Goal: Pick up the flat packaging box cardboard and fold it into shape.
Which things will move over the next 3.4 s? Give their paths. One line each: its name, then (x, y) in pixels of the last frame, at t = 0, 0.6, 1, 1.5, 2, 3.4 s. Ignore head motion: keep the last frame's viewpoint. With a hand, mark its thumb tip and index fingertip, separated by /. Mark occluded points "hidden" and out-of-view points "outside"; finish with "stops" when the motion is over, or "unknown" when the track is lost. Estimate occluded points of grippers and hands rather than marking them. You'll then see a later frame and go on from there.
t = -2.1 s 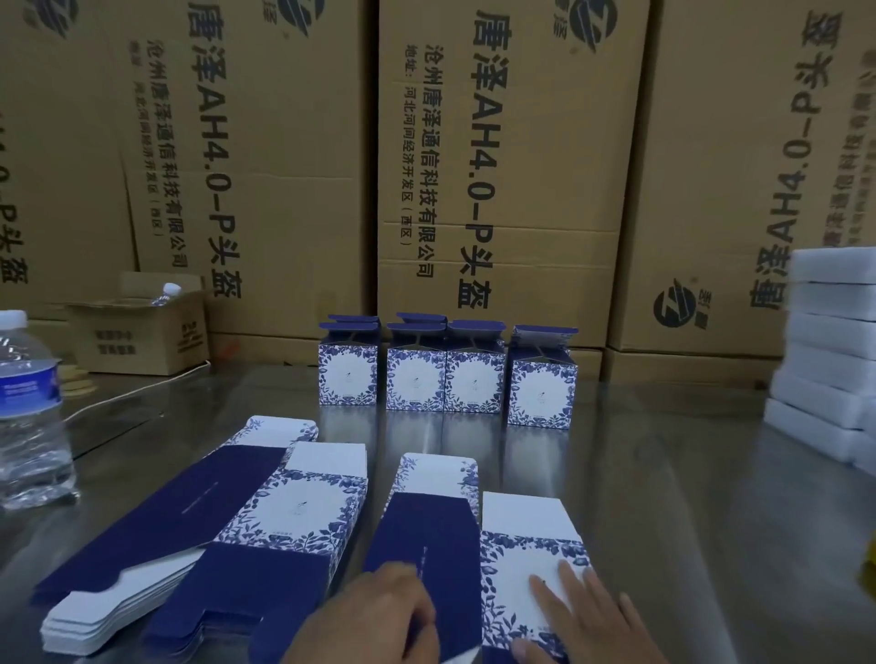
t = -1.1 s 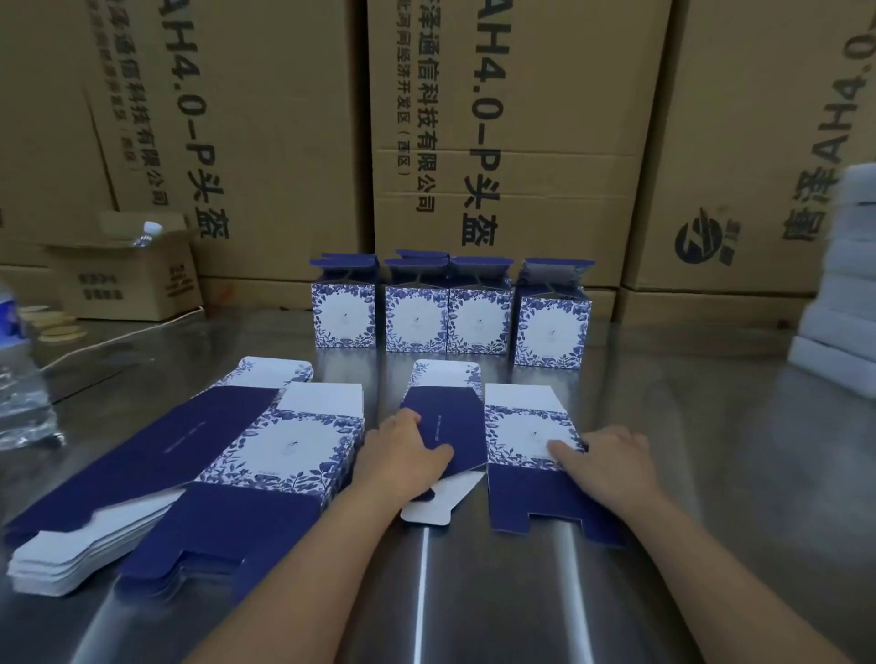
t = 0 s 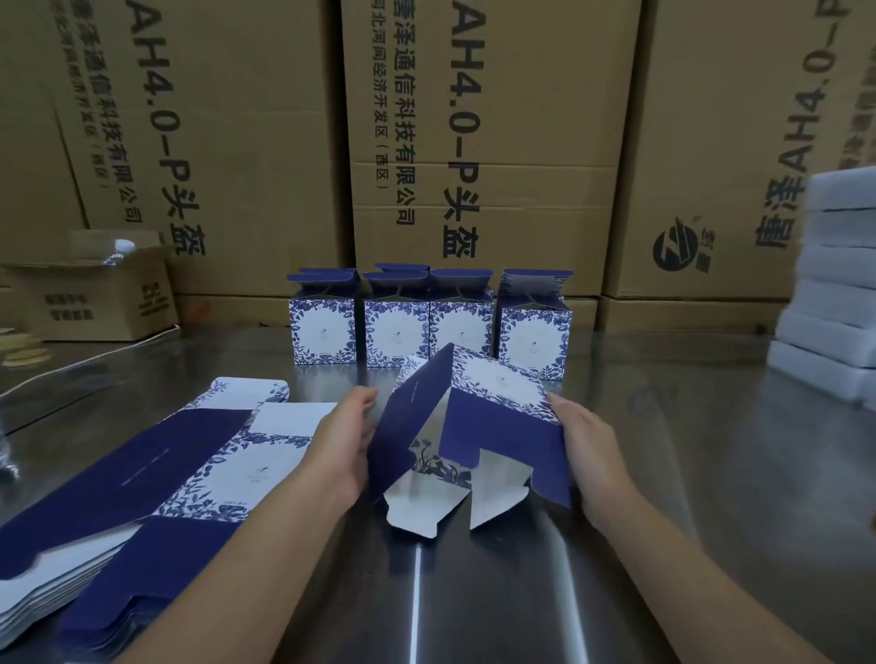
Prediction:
blue and white floral packaging box: (468, 433) (463, 420) (470, 405) (479, 402) (482, 404) (495, 402)
left hand: (379, 389)/(386, 397) (385, 381)/(428, 398) (421, 426)/(457, 404) (444, 443)/(472, 392) (477, 448)/(484, 401) (509, 465)/(492, 385)
right hand: (547, 397)/(527, 410) (514, 385)/(501, 380) (510, 394)/(496, 386) (507, 399)/(494, 375) (493, 408)/(480, 374) (504, 400)/(470, 397)

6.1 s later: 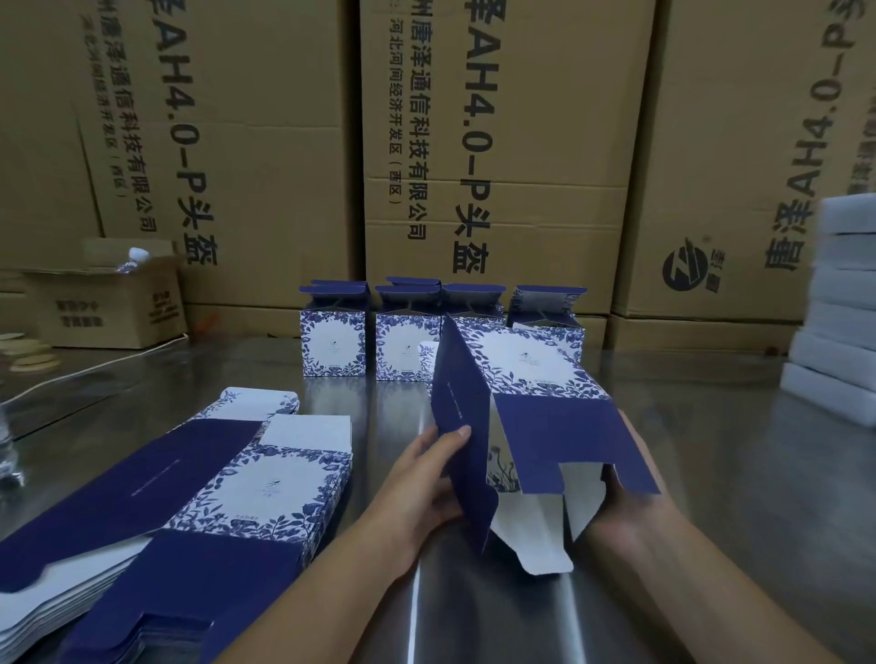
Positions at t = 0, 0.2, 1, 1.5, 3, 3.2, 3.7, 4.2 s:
blue and white floral packaging box: (527, 431) (513, 432) (475, 449) stops
left hand: (475, 432)/(480, 424) (437, 407)/(482, 419) (418, 428)/(422, 446) (435, 453)/(437, 452) (426, 464)/(421, 446) (425, 460)/(420, 442) (426, 460)/(420, 441) (429, 415)/(435, 439)

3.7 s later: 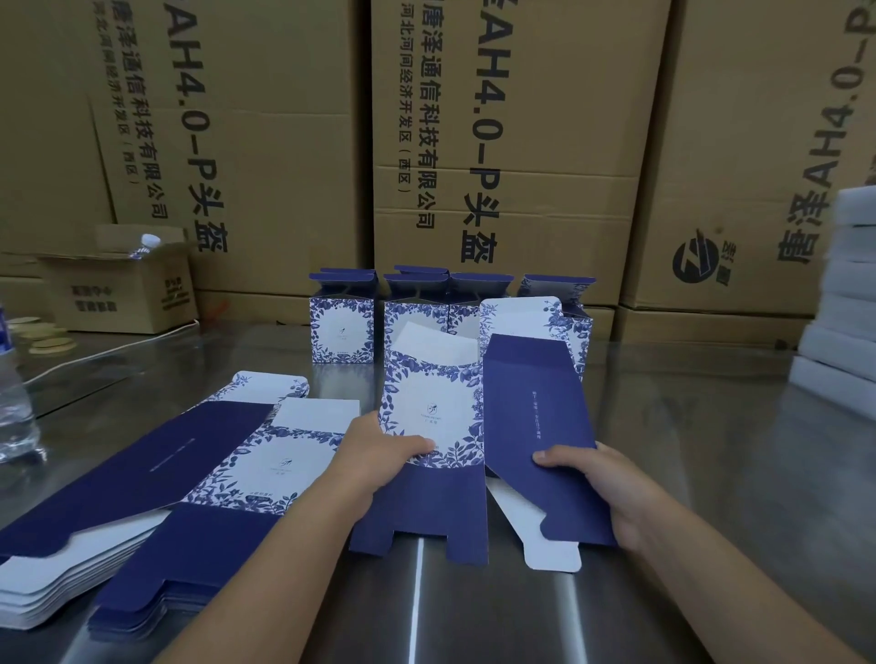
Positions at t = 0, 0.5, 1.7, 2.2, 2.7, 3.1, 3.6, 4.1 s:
left hand: (434, 443)/(428, 425) (438, 399)/(444, 422) (444, 413)/(449, 386) (426, 416)/(449, 397) (443, 410)/(455, 379) (447, 406)/(456, 383) stops
right hand: (529, 460)/(529, 447) (535, 415)/(534, 409) (557, 411)/(555, 383) (563, 422)/(544, 394) (566, 427)/(530, 408) (551, 430)/(524, 421) (532, 417)/(524, 396) (530, 414)/(524, 397)

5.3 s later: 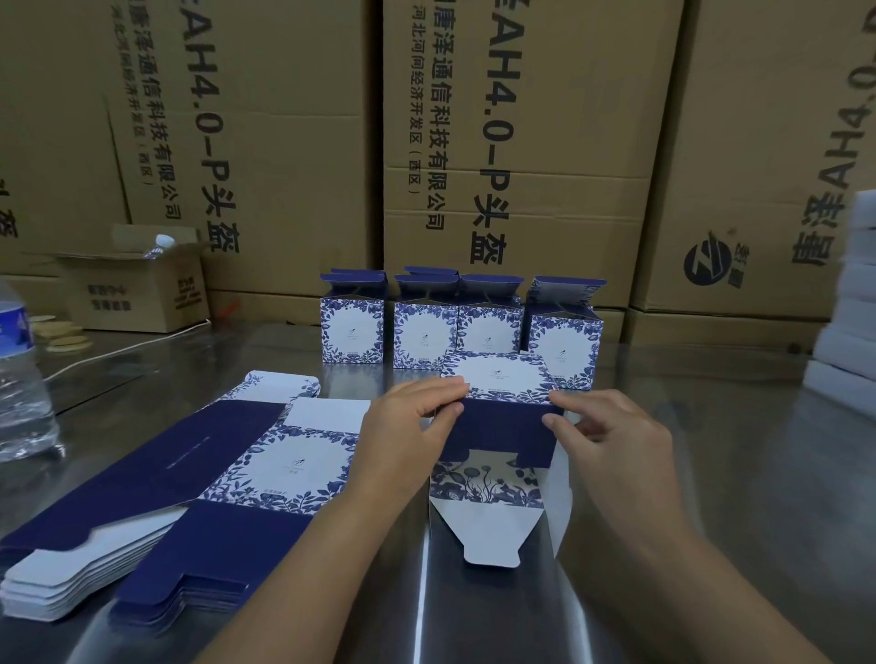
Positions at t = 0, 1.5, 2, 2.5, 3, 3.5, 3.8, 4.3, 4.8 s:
blue and white floral packaging box: (493, 444) (497, 445) (501, 455) (505, 459) (517, 468) (518, 469) (516, 469) stops
left hand: (456, 403)/(467, 379) (477, 404)/(489, 384) (483, 410)/(495, 392) (490, 413)/(499, 396) (508, 421)/(517, 406) (509, 422)/(517, 406) (513, 422)/(520, 405) (510, 417)/(515, 402) (500, 417)/(508, 400)
right hand: (548, 418)/(547, 395) (547, 409)/(545, 399) (537, 422)/(534, 403) (530, 422)/(524, 402) (519, 428)/(519, 412) (522, 429)/(520, 416) (522, 430)/(516, 412) (524, 434)/(528, 407) (528, 429)/(534, 409)

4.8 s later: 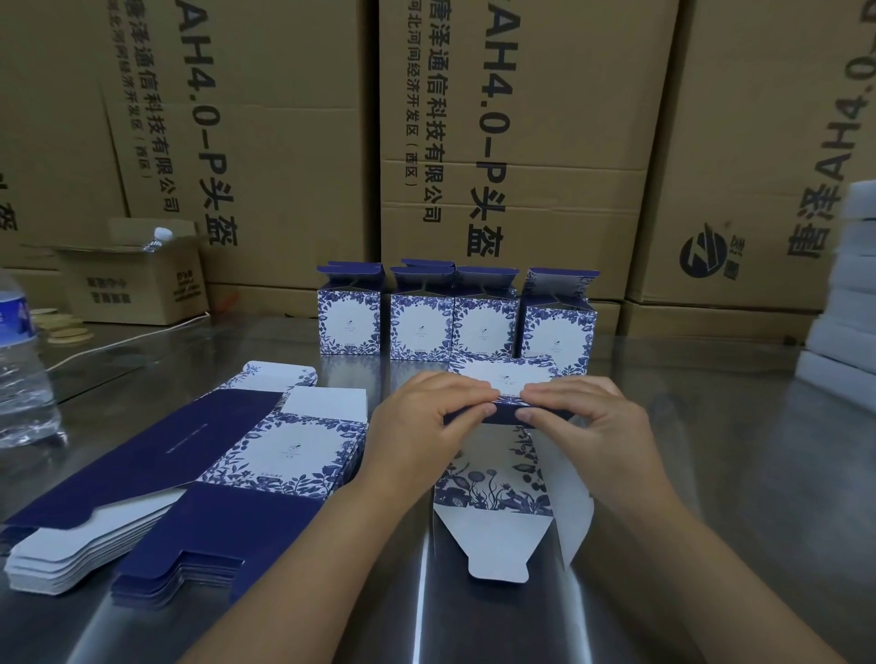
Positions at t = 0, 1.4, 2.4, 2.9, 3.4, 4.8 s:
blue and white floral packaging box: (501, 446) (497, 434) (493, 432) (484, 394) (497, 384) (489, 431)
left hand: (490, 402)/(497, 386) (460, 391)/(468, 374) (448, 390)/(447, 363) (408, 366)/(407, 353) (431, 389)/(430, 375) (485, 403)/(484, 378)
right hand: (517, 414)/(521, 394) (538, 403)/(537, 391) (541, 394)/(541, 386) (585, 374)/(569, 370) (551, 388)/(556, 359) (526, 400)/(525, 380)

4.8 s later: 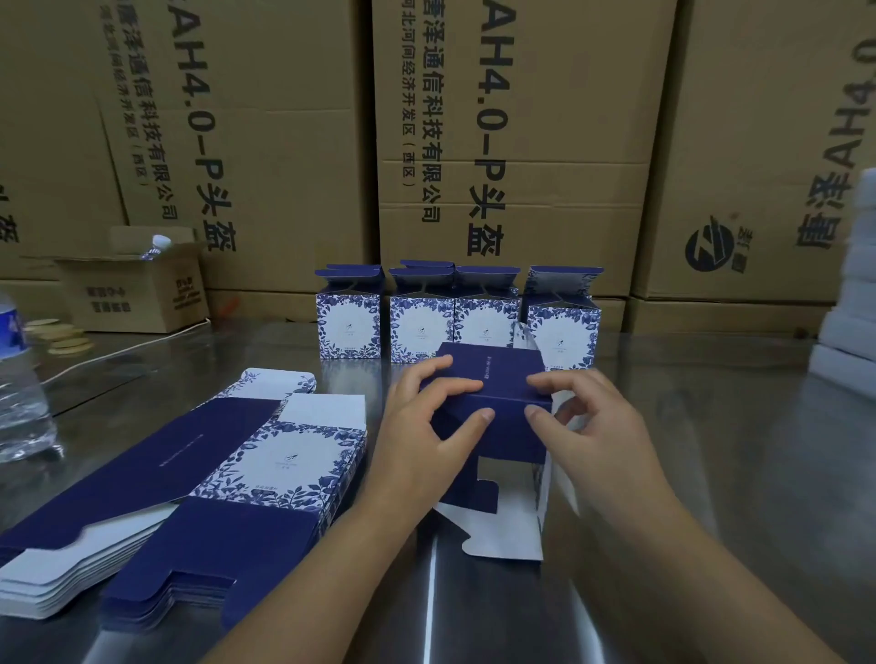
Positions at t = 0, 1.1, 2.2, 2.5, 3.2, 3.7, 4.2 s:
left hand: (485, 409)/(483, 383) (496, 412)/(490, 397) (502, 405)/(500, 403) (501, 407)/(504, 393) (473, 392)/(474, 377) (479, 399)/(474, 383) (475, 399)/(479, 387)
right hand: (528, 405)/(526, 384) (518, 416)/(517, 407) (514, 421)/(508, 398) (518, 417)/(514, 392) (531, 410)/(527, 392) (535, 406)/(521, 394) (528, 411)/(509, 401)

